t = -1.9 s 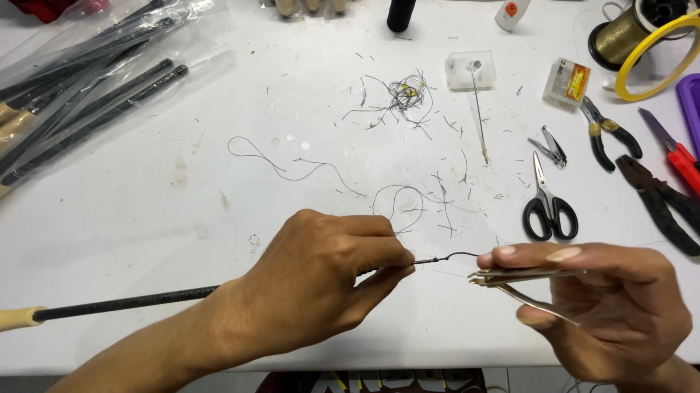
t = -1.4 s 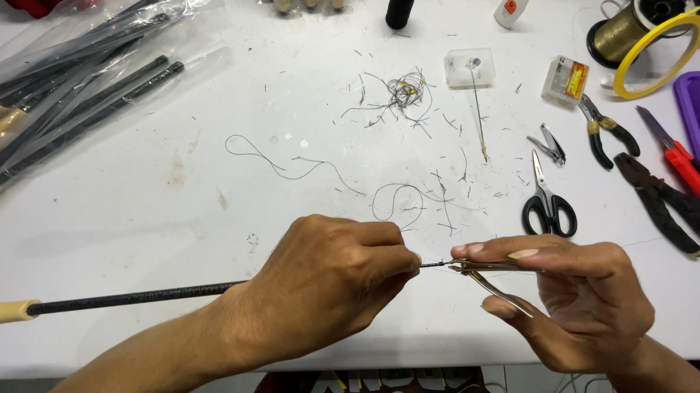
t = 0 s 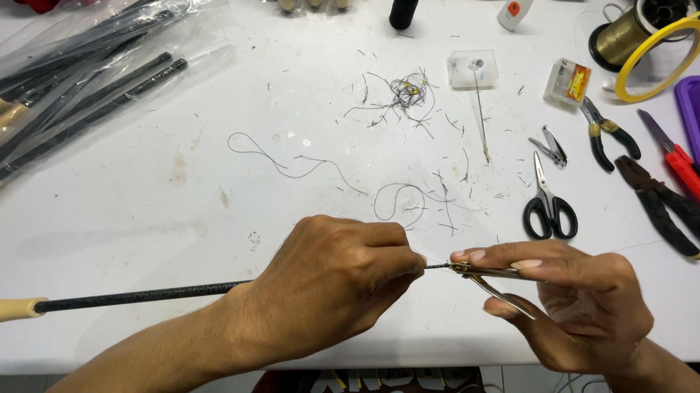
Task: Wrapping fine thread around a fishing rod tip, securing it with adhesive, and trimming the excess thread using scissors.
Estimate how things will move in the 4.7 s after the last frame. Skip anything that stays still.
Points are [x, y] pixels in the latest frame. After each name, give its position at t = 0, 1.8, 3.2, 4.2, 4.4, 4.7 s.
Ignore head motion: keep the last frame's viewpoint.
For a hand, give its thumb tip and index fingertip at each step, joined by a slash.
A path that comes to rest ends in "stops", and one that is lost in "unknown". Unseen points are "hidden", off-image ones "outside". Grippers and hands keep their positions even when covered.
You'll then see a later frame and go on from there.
black fishing rod: [213, 288] [377, 217] [369, 217] [390, 227] [404, 231] [443, 246]
gold nail clipper: [489, 277] [504, 206] stops
left hand: [414, 265]/[418, 270] [372, 235]/[376, 231] [368, 237]/[370, 236] [387, 245]/[391, 239] [399, 250]/[407, 245] [435, 261]/[446, 262]

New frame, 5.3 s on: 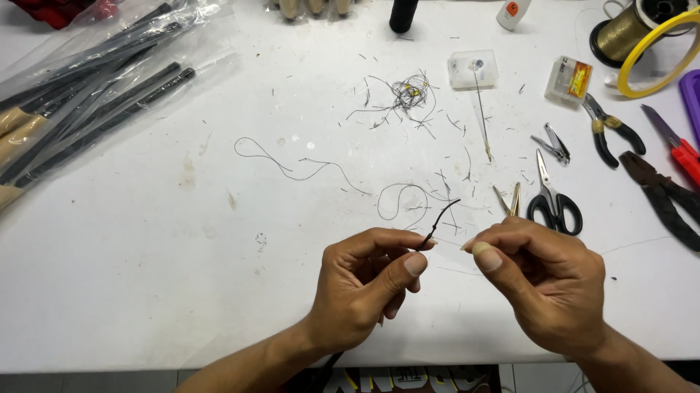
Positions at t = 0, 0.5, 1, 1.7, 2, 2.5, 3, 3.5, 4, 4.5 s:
left hand: [418, 261]/[425, 245] [418, 261]/[428, 248] [413, 260]/[429, 252] [414, 257]/[435, 259] [412, 255]/[438, 258] [424, 270]/[414, 257] [420, 265]/[422, 262] [417, 260]/[434, 268] [420, 256]/[437, 251] [422, 241]/[434, 247]
right hand: [483, 251]/[474, 253] [490, 258]/[489, 256] [484, 252]/[482, 253] [480, 254]/[480, 259] [480, 254]/[480, 259] [482, 253]/[481, 258] [483, 254]/[482, 261] [481, 256]/[480, 261] [478, 249]/[476, 256] [473, 241]/[473, 244]

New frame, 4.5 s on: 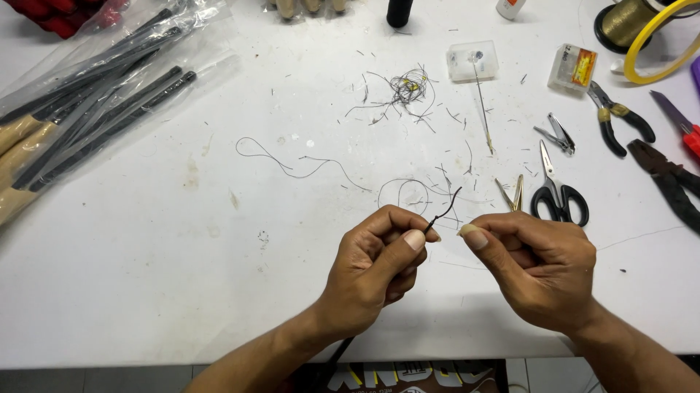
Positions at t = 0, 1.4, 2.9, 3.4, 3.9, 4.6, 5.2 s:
black fishing rod: [428, 228] [393, 221] stops
long metal needle: [483, 108] [478, 98] [516, 73] [526, 68] [450, 234] [428, 232] [424, 232]
left hand: [417, 235]/[430, 241] [409, 222]/[412, 222] stops
right hand: [470, 234]/[470, 237] [475, 106]/[493, 116] [515, 69]/[522, 80] [530, 63]/[535, 69] [497, 240]/[513, 238] [476, 239]/[492, 239] [476, 241]/[491, 240]

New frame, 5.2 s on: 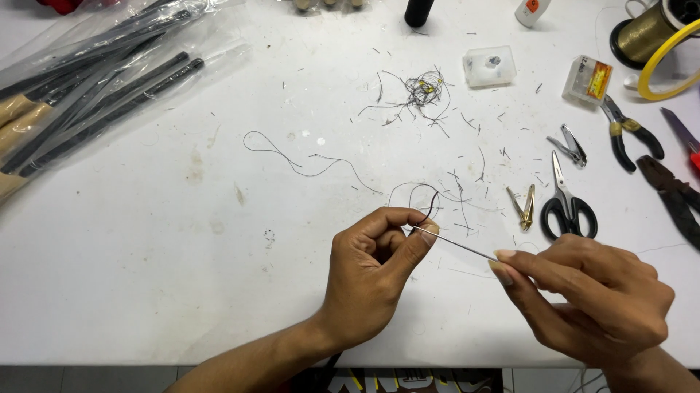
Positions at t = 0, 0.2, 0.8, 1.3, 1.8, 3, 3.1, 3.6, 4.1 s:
long metal needle: [468, 248] [468, 249] [527, 99] [493, 107] [495, 114] stops
left hand: [431, 232]/[432, 229] [430, 233]/[433, 230] [427, 230]/[430, 231] [426, 230]/[426, 231] [427, 230]/[427, 229] [426, 228]/[426, 230] [425, 228]/[425, 229] [427, 231]/[419, 213] [414, 222]/[414, 211]
right hand: [497, 252]/[515, 253] [494, 252]/[513, 253] [525, 117]/[529, 126] [484, 111]/[493, 122] [529, 163]/[541, 163] [517, 206]/[530, 215] stops

